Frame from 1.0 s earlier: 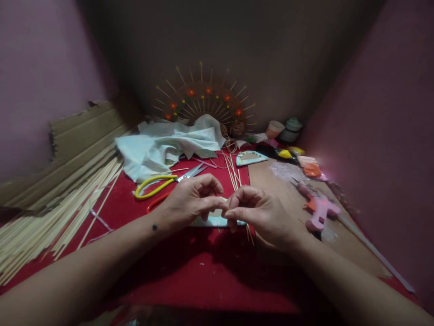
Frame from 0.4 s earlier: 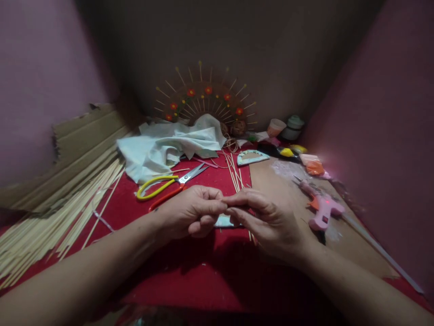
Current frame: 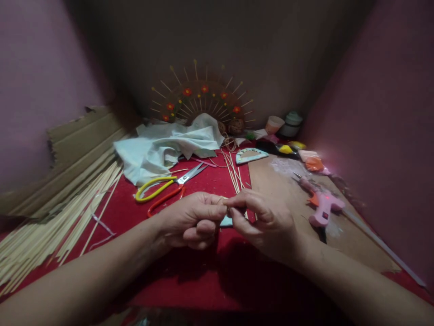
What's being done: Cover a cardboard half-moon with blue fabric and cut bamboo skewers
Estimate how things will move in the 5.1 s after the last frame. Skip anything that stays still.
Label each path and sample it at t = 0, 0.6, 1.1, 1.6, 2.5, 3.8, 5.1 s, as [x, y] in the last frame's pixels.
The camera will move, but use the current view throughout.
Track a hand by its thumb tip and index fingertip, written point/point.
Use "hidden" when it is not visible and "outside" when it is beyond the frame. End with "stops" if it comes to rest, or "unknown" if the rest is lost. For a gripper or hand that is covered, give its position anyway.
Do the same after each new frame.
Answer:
left hand: [230, 215]/[229, 216] [227, 214]/[224, 221] [234, 217]/[225, 227] [228, 217]/[218, 234] [229, 213]/[218, 238] [231, 212]/[218, 243] [224, 208]/[215, 222]
right hand: [233, 207]/[226, 209] [229, 208]/[225, 212] [233, 211]/[229, 214] [237, 208]/[225, 211] [235, 206]/[228, 213] [239, 204]/[233, 210] [220, 211]/[232, 210]

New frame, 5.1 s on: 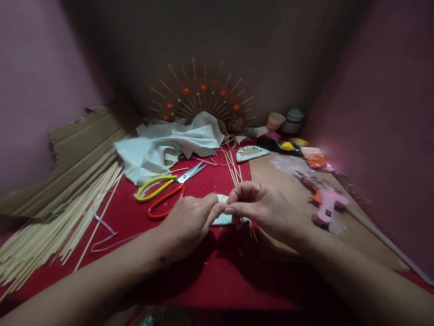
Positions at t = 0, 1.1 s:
right hand: [219, 209]/[232, 209] [231, 216]/[236, 224]

